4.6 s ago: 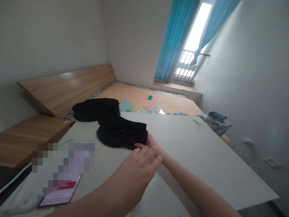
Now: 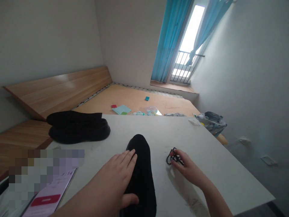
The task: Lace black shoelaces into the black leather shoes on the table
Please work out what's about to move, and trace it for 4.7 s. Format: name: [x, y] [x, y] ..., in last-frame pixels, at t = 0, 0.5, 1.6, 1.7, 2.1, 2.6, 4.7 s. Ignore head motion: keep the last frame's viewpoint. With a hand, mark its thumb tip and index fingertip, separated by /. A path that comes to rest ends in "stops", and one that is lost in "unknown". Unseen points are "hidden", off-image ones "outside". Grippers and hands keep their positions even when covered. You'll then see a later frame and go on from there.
black leather shoe: [138, 190] [138, 192] [143, 190] [143, 190] [141, 186] [139, 191] [141, 210]
black insole: [140, 175] [139, 175] [155, 175] [159, 177] [152, 185] [142, 196] hidden
left hand: [131, 199]/[137, 158] [125, 181]/[132, 160] [135, 162]/[141, 166] [136, 166]/[139, 172] [123, 184]/[149, 173] [121, 185]/[148, 173] [122, 188]/[148, 172]
right hand: [173, 159]/[174, 155] [148, 158]/[152, 166] [153, 186]/[159, 183] [158, 178]/[160, 177] unknown

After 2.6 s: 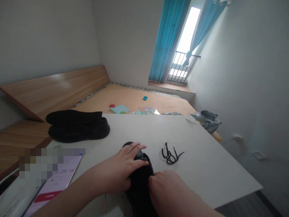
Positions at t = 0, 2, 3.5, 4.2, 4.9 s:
black leather shoe: [140, 183] [142, 200] [139, 187] stops
left hand: [123, 177]/[148, 166] [125, 180]/[148, 166] [123, 182]/[149, 165] [123, 182]/[148, 165] [129, 180]/[148, 166]

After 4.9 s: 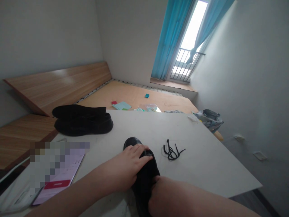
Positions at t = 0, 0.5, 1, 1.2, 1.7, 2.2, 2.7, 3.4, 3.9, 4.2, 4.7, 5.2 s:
black leather shoe: [144, 180] [140, 159] [143, 166] [142, 182] [142, 182] [142, 182] [142, 182] [142, 177] [142, 176] stops
black shoelace: [173, 152] [173, 152] [171, 152] [165, 149] [159, 156] [153, 136] [162, 146] [120, 148] [119, 148] [119, 149] [120, 148] [143, 150]
left hand: [133, 172]/[152, 160] [146, 183]/[147, 175] [146, 186]/[145, 195] [149, 167]/[153, 172] [159, 159]/[155, 165] [125, 113]/[122, 125] [128, 118]/[128, 111] [149, 157]/[148, 152] [147, 151]/[148, 153] [148, 154]/[148, 154] [149, 148]/[150, 151] [123, 130]/[121, 134]
right hand: [160, 207]/[158, 209] outside [177, 157]/[174, 155] [170, 153]/[169, 155] [161, 158]/[153, 161] [194, 145]/[189, 146] [221, 149]/[219, 149] [158, 158]/[156, 162] [156, 156]/[153, 159] [153, 155]/[152, 159] [154, 154]/[150, 152] [196, 154]/[192, 164]

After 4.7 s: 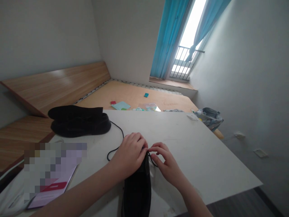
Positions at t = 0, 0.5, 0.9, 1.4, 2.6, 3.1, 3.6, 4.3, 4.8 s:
black shoelace: [116, 149] [139, 151] [139, 151] [141, 150] [133, 155] [122, 160] [126, 155] stops
left hand: [146, 149]/[147, 151] [120, 130]/[118, 135] [128, 141]/[126, 137] [75, 88]/[66, 109] [124, 158]/[126, 163] [132, 146]/[130, 153] [121, 152]/[122, 157] stops
right hand: [151, 154]/[147, 152] [192, 154]/[188, 165] [175, 158]/[171, 164] [232, 148]/[231, 148] [133, 152]/[127, 160] [127, 154]/[131, 161] [133, 156]/[129, 156] stops

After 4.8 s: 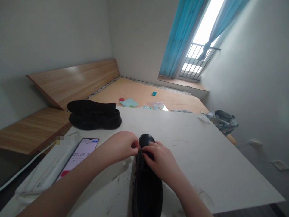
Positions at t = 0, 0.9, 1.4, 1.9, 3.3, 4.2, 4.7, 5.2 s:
black shoelace: [140, 151] [140, 151] [139, 149] [139, 151] [165, 159] [164, 156] [170, 165] [172, 177]
left hand: [135, 149]/[137, 154] [134, 148]/[135, 153] [132, 149]/[136, 150] [134, 148]/[135, 153] [159, 147]/[161, 151] [164, 152]/[164, 155] [147, 146]/[148, 144] [148, 169]/[155, 146]
right hand: [144, 154]/[141, 153] [145, 154]/[140, 153] [143, 154]/[140, 154] [144, 153]/[140, 154] [168, 154]/[165, 147] [168, 158]/[165, 175] [196, 178]/[197, 188] [208, 198]/outside

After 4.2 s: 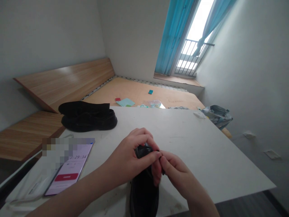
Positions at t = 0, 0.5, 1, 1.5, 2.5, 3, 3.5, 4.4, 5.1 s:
black shoelace: [157, 154] [166, 162] [163, 174] [164, 155] [165, 127] [153, 141] [132, 147] [157, 158] [143, 149]
left hand: [157, 149]/[156, 153] [141, 145]/[143, 142] [143, 167]/[150, 144] [145, 167]/[150, 144] [152, 139]/[143, 145] [130, 113]/[124, 125] [122, 117]/[115, 125] [151, 155]/[152, 158] [136, 145]/[126, 160]
right hand: [160, 155]/[158, 172] [190, 173]/[192, 183] [196, 193]/outside unknown

